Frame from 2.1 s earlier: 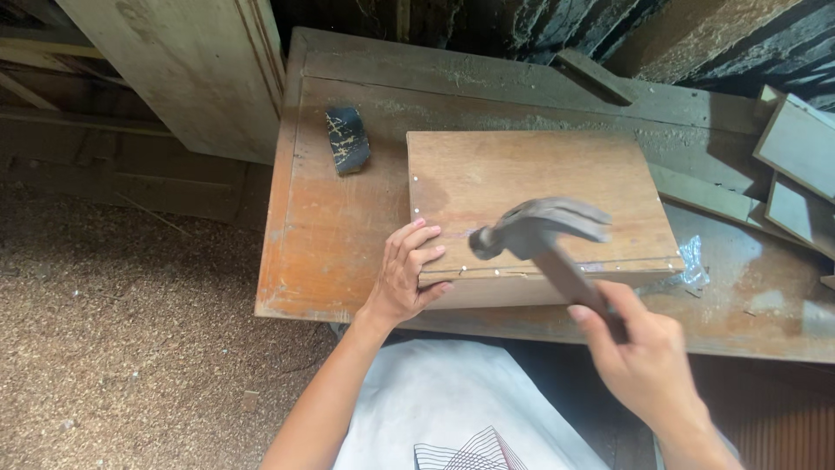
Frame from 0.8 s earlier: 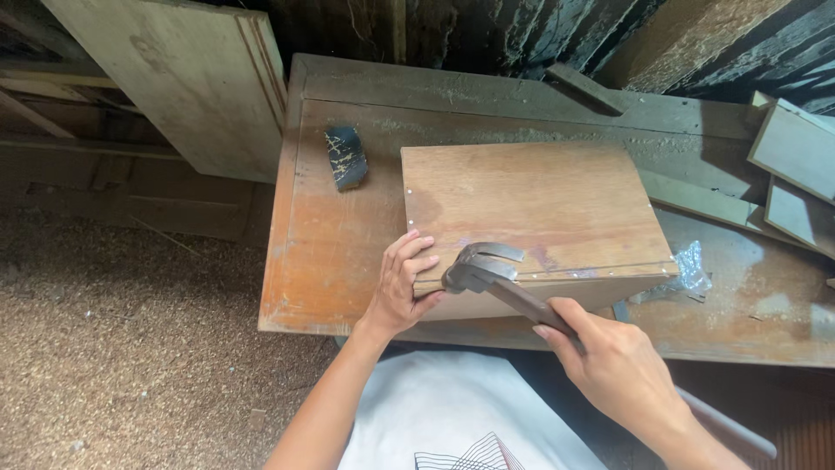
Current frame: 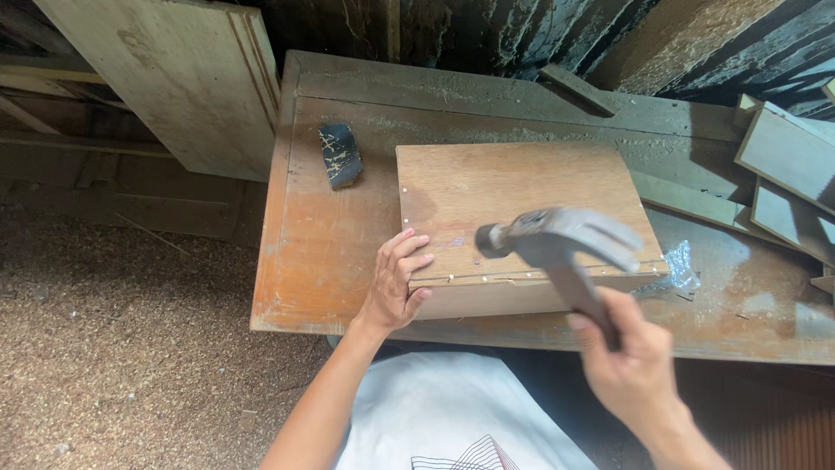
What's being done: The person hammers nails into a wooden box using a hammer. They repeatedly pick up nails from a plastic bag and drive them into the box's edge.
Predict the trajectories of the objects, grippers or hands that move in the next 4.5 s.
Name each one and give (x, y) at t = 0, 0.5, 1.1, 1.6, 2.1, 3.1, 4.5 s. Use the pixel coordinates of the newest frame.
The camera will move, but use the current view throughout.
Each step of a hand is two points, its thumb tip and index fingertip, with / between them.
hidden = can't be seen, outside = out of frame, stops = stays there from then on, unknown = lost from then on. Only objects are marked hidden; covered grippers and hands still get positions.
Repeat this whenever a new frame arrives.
claw hammer with wooden handle: (574, 285) (555, 288) (520, 310) (530, 299) (528, 301) stops
right hand: (572, 313)/(584, 290) (557, 318)/(568, 296) (526, 331)/(534, 304) (536, 323)/(544, 300) (535, 328)/(540, 295) (535, 335)/(538, 287) (534, 336)/(535, 298)

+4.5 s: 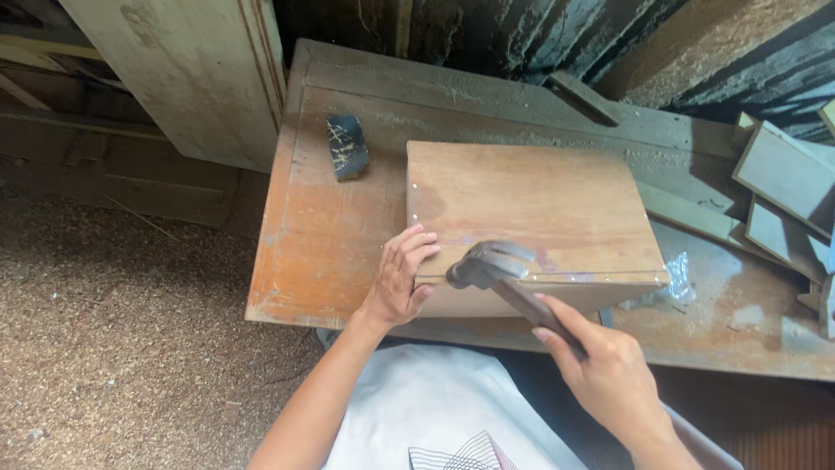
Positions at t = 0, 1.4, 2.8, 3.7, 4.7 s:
claw hammer with wooden handle: (535, 308) (538, 306) (576, 298) (562, 294) (554, 299)
right hand: (541, 339)/(544, 302) (537, 330)/(545, 290) (576, 323)/(592, 285) (565, 318)/(577, 285) (560, 324)/(570, 293)

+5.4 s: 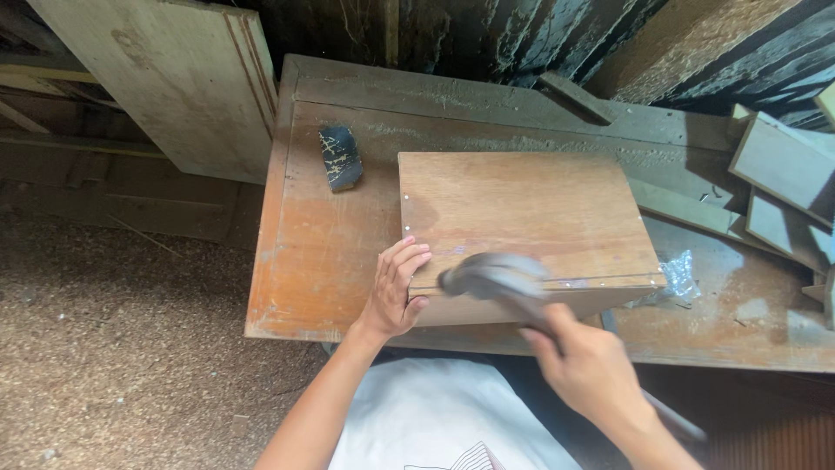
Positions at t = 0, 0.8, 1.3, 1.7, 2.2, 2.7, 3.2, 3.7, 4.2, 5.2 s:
claw hammer with wooden handle: (530, 311) (553, 303) (540, 310) (529, 312) (531, 313) (540, 318) (537, 312) (529, 312) (541, 270) (540, 273)
left hand: (430, 297)/(425, 252) (450, 304)/(430, 256) (452, 304)/(429, 259) (451, 301)/(430, 257) (450, 300)/(429, 256) (450, 301)/(429, 256) (450, 300)/(430, 256) (446, 300)/(431, 255) (440, 275)/(431, 244) (438, 275)/(423, 252)
right hand: (535, 329)/(545, 311) (556, 322)/(568, 306) (541, 329)/(553, 316) (531, 331)/(550, 324) (529, 334)/(546, 318) (539, 338)/(555, 319) (536, 332)/(557, 320) (526, 327)/(543, 322) (547, 296)/(553, 298) (538, 297)/(543, 300)

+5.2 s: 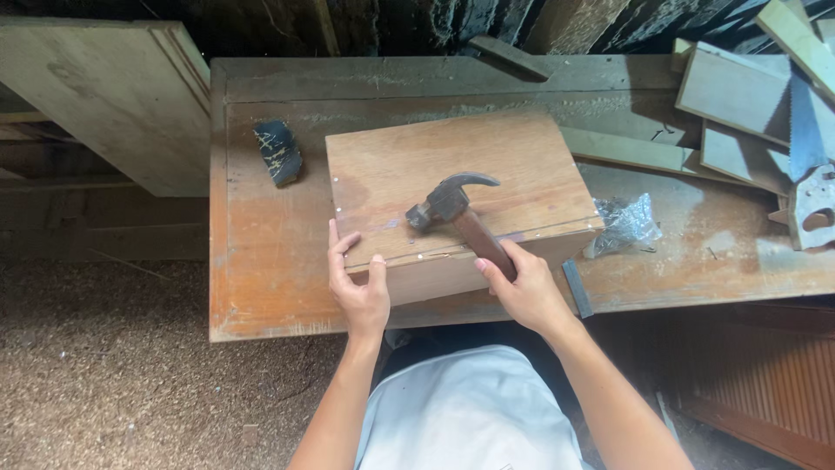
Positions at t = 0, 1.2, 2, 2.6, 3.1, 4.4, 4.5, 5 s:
claw hammer with wooden handle: (479, 239) (668, 283) (643, 279) (652, 266) (679, 250) (485, 290) (491, 277) (482, 241)
small metal nail: hidden hidden (672, 233) (675, 242) (678, 253) (429, 320) (407, 304) (397, 266)
left hand: (379, 257)/(360, 237) (664, 246)/(663, 264) (628, 246)/(626, 254) (638, 247)/(636, 249) (712, 263)/(677, 233) (434, 320)/(428, 312) (408, 309)/(405, 303) (392, 271)/(395, 268)
right hand: (479, 263)/(487, 265) (680, 262)/(655, 277) (670, 233)/(673, 230) (674, 249)/(666, 252) (684, 254)/(674, 257) (469, 295)/(476, 262) (471, 283)/(469, 261) (485, 214)/(485, 199)

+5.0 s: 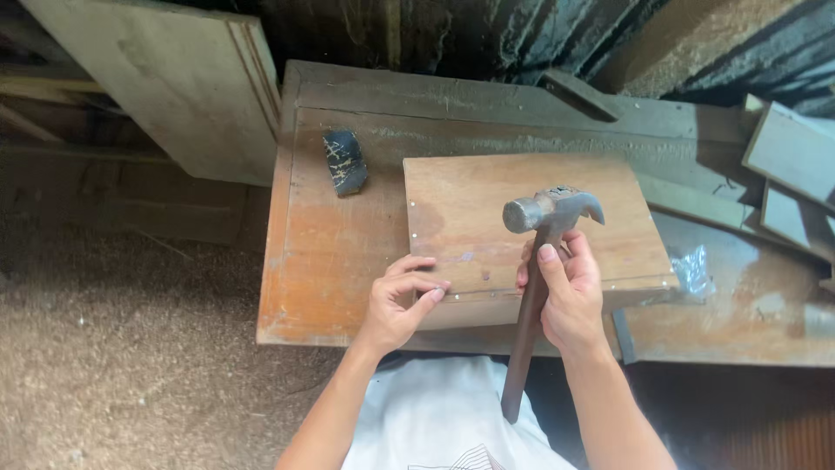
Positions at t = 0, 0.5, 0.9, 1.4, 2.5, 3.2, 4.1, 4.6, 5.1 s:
claw hammer with wooden handle: (538, 277) (508, 287) (521, 277) (516, 280) (522, 277) (526, 275) (530, 277) (544, 295) (538, 308)
right hand: (544, 251)/(544, 235) (505, 295)/(487, 300) (519, 283)/(502, 285) (508, 298)/(496, 284) (505, 302)/(496, 297) (508, 297)/(499, 294) (511, 307)/(500, 295) (555, 323)/(561, 315) (539, 327)/(554, 315)

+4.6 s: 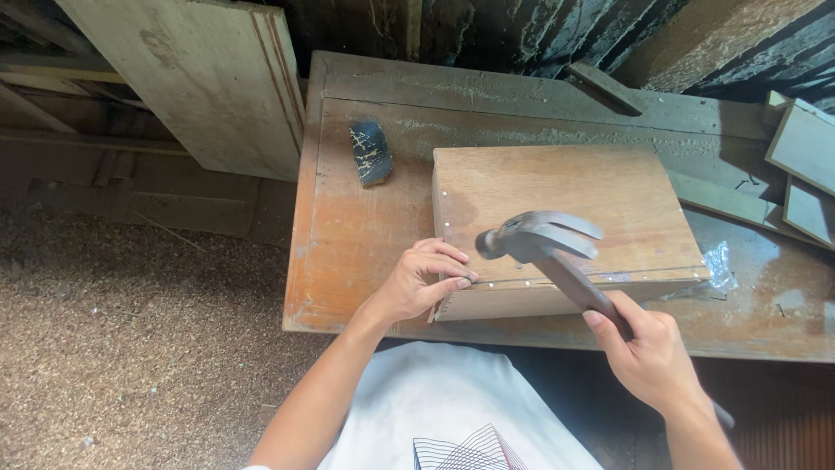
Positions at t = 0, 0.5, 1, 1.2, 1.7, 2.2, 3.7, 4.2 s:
right hand: (593, 316)/(598, 308) (579, 319)/(592, 307) (573, 314)/(584, 299) (582, 307)/(591, 289) (578, 309)/(591, 297) (586, 308)/(601, 302) (588, 313)/(598, 313) (600, 313)/(614, 305)

